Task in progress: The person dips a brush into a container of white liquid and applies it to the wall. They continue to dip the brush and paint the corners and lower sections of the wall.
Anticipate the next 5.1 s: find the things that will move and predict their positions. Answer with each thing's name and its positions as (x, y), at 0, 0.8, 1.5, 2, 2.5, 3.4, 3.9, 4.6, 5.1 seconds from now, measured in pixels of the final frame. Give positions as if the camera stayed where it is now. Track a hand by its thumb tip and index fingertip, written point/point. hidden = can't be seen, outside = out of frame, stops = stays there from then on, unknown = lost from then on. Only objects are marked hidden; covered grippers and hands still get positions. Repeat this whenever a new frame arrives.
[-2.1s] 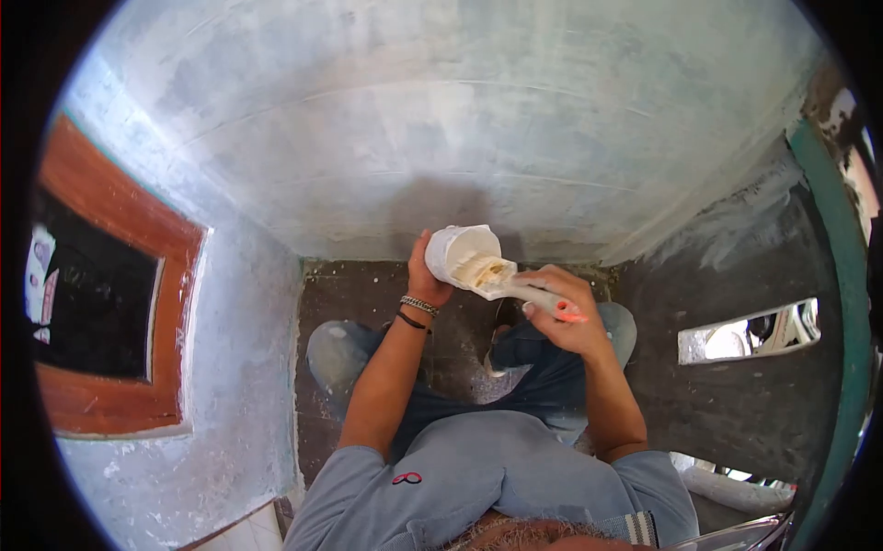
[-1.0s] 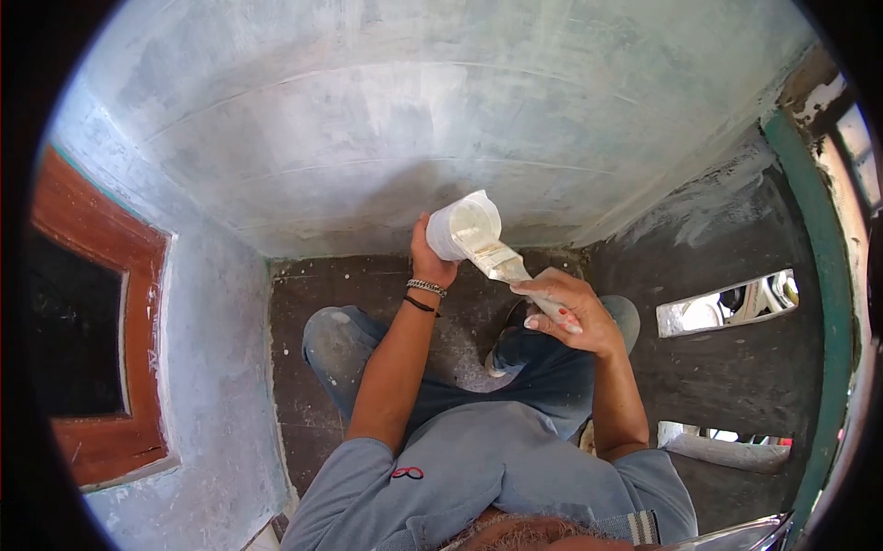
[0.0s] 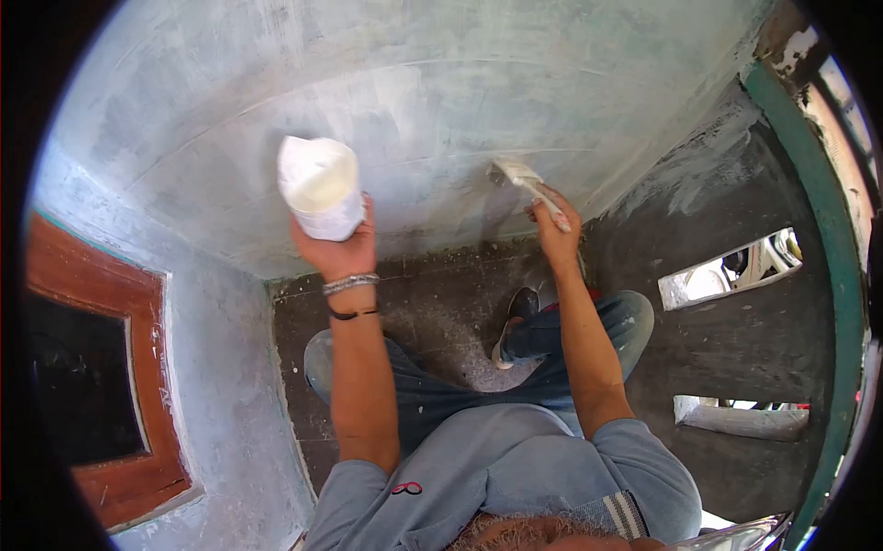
white plastic paint cup: (323, 187) (227, 201) (219, 210) (213, 215) (189, 235) (191, 235) (191, 235) (189, 244) (198, 245)
white paintbrush with red tip: (531, 185) (525, 207) (512, 186) (483, 222) (481, 215) (469, 180) (449, 181) (412, 207) (377, 231)
left hand: (293, 209)/(314, 176) (217, 228)/(231, 189) (211, 235)/(223, 195) (204, 239)/(217, 199) (185, 262)/(194, 219) (186, 264)/(193, 219) (184, 265)/(195, 220) (181, 277)/(187, 229) (181, 271)/(192, 227)
right hand: (538, 203)/(538, 190) (532, 215)/(532, 205) (514, 197)/(516, 184) (489, 228)/(489, 217) (489, 219)/(490, 209) (480, 198)/(479, 186) (458, 213)/(457, 192) (420, 232)/(419, 215) (388, 248)/(383, 234)

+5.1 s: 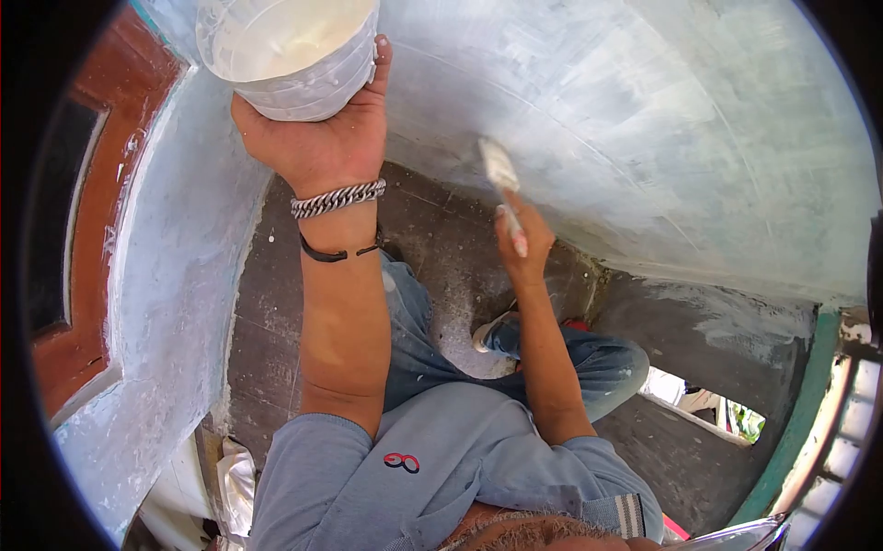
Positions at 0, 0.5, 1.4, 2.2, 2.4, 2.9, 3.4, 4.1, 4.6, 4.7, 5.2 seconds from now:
white plastic paint cup: (287, 50) (309, 51) (588, 192) (567, 153) (571, 141) (564, 130) (483, 54) (374, 24) (369, 27) (369, 28) (379, 34)
white paintbrush with red tip: (504, 182) (504, 176) (653, 293) (675, 230) (688, 244) (680, 251) (561, 229) (543, 244) (514, 226) (526, 218) (547, 210)
left hand: (231, 79)/(293, 16) (248, 75)/(292, 13) (526, 104)/(581, 111) (515, 96)/(558, 106) (507, 94)/(553, 104) (505, 92)/(547, 100) (414, 50)/(462, 31) (318, 39)/(384, 13) unknown
right hand: (503, 208)/(509, 191) (508, 195)/(515, 181) (655, 322)/(660, 292) (726, 265)/(692, 237) (738, 281)/(708, 250) (716, 305)/(693, 263) (579, 253)/(573, 239) (543, 265)/(542, 243) (516, 245)/(518, 236) (525, 236)/(529, 230) (542, 228)/(536, 229)

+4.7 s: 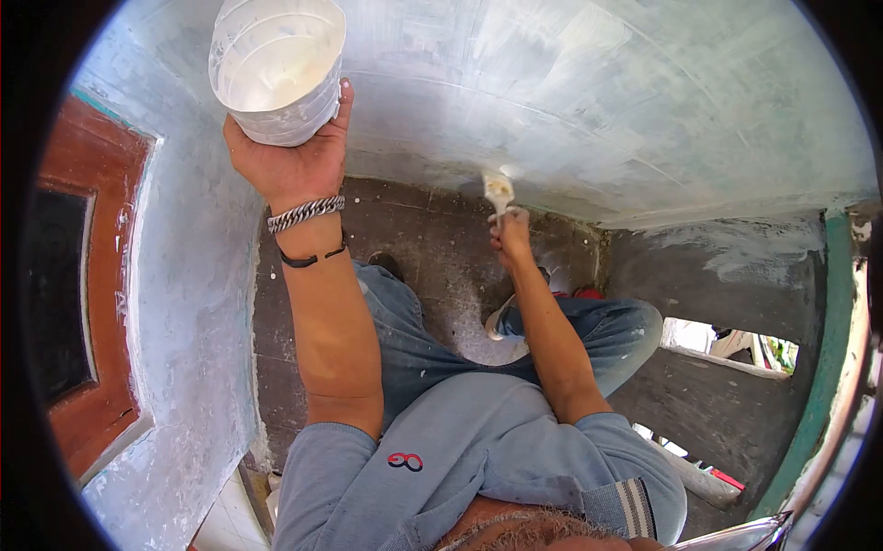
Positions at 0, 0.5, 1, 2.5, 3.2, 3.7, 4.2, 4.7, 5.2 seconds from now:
white plastic paint cup: (277, 70) (287, 72) (276, 77) (309, 66) (331, 58) (329, 59) (309, 69) (293, 83) (300, 84)
white paintbrush with red tip: (499, 197) (515, 183) (510, 175) (514, 204) (560, 202) (560, 203) (521, 188) (496, 164) (530, 179)
left hand: (229, 102)/(275, 60) (234, 100)/(282, 57) (223, 107)/(269, 60) (252, 92)/(290, 49) (276, 81)/(309, 43) (278, 78)/(314, 43) (250, 92)/(288, 46) (222, 112)/(262, 58) (228, 107)/(262, 57)
right hand: (502, 214)/(506, 208) (515, 202)/(509, 205) (511, 203)/(505, 206) (514, 216)/(510, 218) (551, 217)/(544, 215) (561, 218)/(553, 220) (521, 200)/(517, 205) (502, 187)/(493, 188) (535, 204)/(525, 204)

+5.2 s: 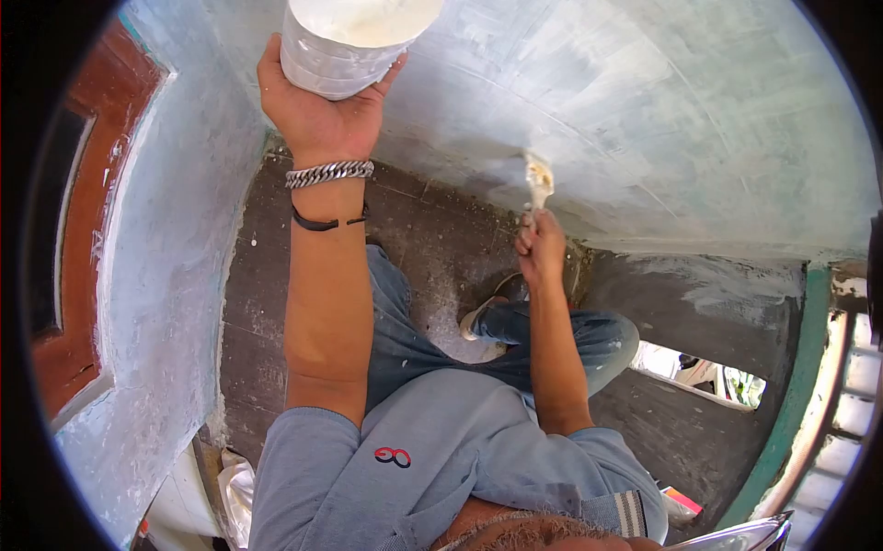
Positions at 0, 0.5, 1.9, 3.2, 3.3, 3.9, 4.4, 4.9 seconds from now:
white plastic paint cup: (356, 37) (371, 38) (316, 24) (389, 11) (385, 11) (255, 117) (305, 103) (238, 133)
white paintbrush with red tip: (539, 186) (488, 189) (434, 195) (611, 213) (664, 227) (558, 227) (590, 233) (521, 234)
left hand: (276, 40)/outside (284, 43)/(340, 1) (267, 40)/(308, 5) (343, 23)/outside (338, 25)/outside (256, 117)/(307, 78) (302, 106)/(350, 77) (240, 139)/(290, 90)
right hand: (540, 211)/(530, 209) (476, 210)/(470, 208) (436, 213)/(433, 218) (619, 245)/(609, 244) (664, 266)/(654, 259) (557, 239)/(550, 242) (588, 252)/(574, 258) (521, 243)/(515, 249)

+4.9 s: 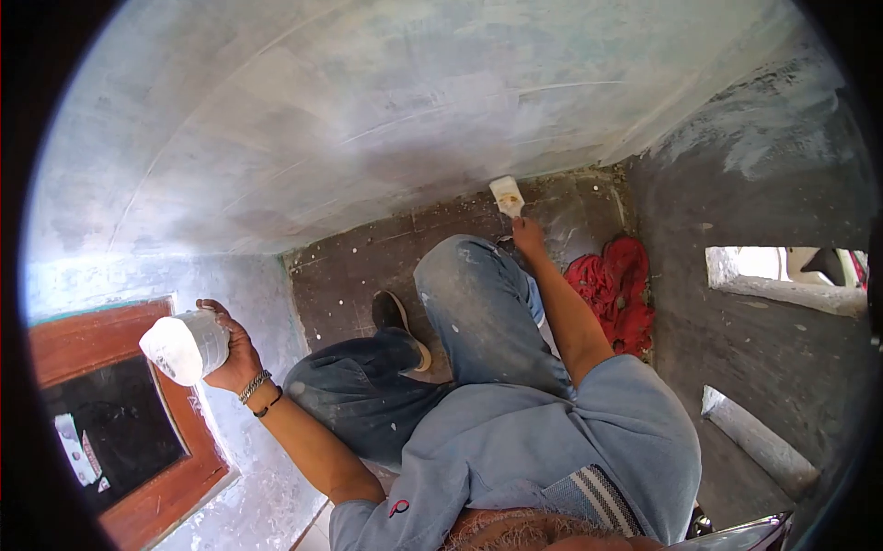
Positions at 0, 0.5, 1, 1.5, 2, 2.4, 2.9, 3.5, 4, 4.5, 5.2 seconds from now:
white plastic paint cup: (185, 347) (191, 340) (302, 303) (328, 328) (301, 350) (216, 364) (219, 361) (220, 373) (220, 376) (220, 376) (220, 357)
white paintbrush with red tip: (512, 207) (524, 194) (574, 193) (585, 141) (544, 187) (597, 59) (495, 173) (463, 213) (358, 117) (439, 187) (566, 175)
left hand: (187, 349)/(191, 308) (192, 350)/(199, 306) (277, 309)/(310, 252) (309, 323)/(329, 275) (275, 356)/(297, 303) (199, 376)/(206, 325) (206, 376)/(212, 328) (206, 387)/(209, 342) (207, 387)/(207, 344) (208, 389)/(209, 344) (215, 367)/(223, 322)
right hand: (515, 216)/(518, 223) (538, 219)/(528, 229) (585, 207)/(579, 215) (597, 175)/(583, 190) (549, 199)/(546, 211) (613, 129)/(590, 145) (511, 199)/(505, 212) (473, 221)/(471, 234) (404, 195)/(393, 206) (460, 216)/(462, 226) (569, 188)/(563, 196)

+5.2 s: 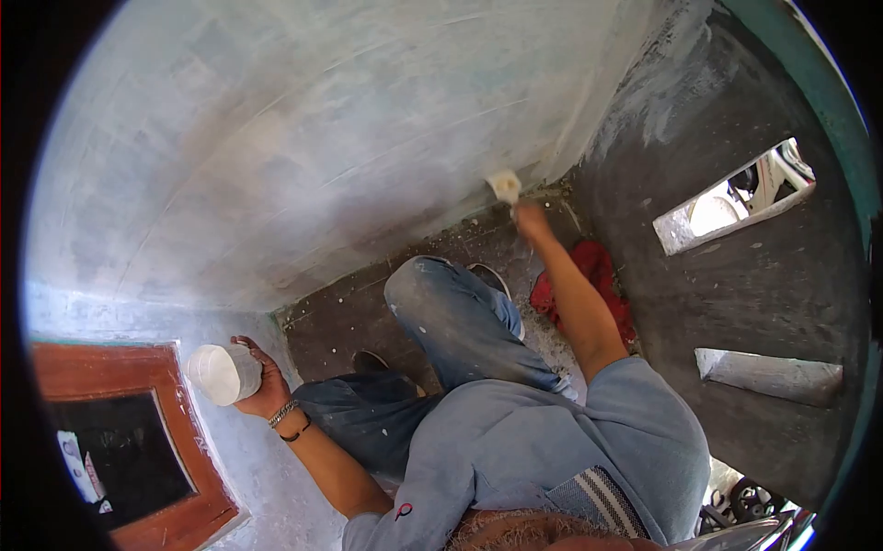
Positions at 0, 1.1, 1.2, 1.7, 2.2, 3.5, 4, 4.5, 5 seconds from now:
white plastic paint cup: (225, 373) (261, 359) (263, 356) (256, 365) (262, 354) (326, 293) (304, 282) (312, 253) (316, 250)
white paintbrush with red tip: (509, 193) (568, 154) (583, 145) (549, 191) (495, 225) (338, 285) (325, 275) (348, 229) (370, 204)
left hand: (221, 381)/(227, 342) (259, 353)/(265, 319) (261, 352)/(267, 319) (256, 360)/(259, 327) (262, 347)/(268, 316) (281, 310)/(297, 278) (277, 307)/(293, 272) (282, 278)/(303, 242) (281, 277)/(302, 242)
right hand: (514, 203)/(512, 212) (579, 166)/(576, 176) (588, 165)/(579, 175) (555, 200)/(556, 208) (507, 239)/(509, 242) (366, 270)/(364, 256) (373, 261)/(361, 244) (423, 208)/(377, 204) (416, 218)/(399, 201)

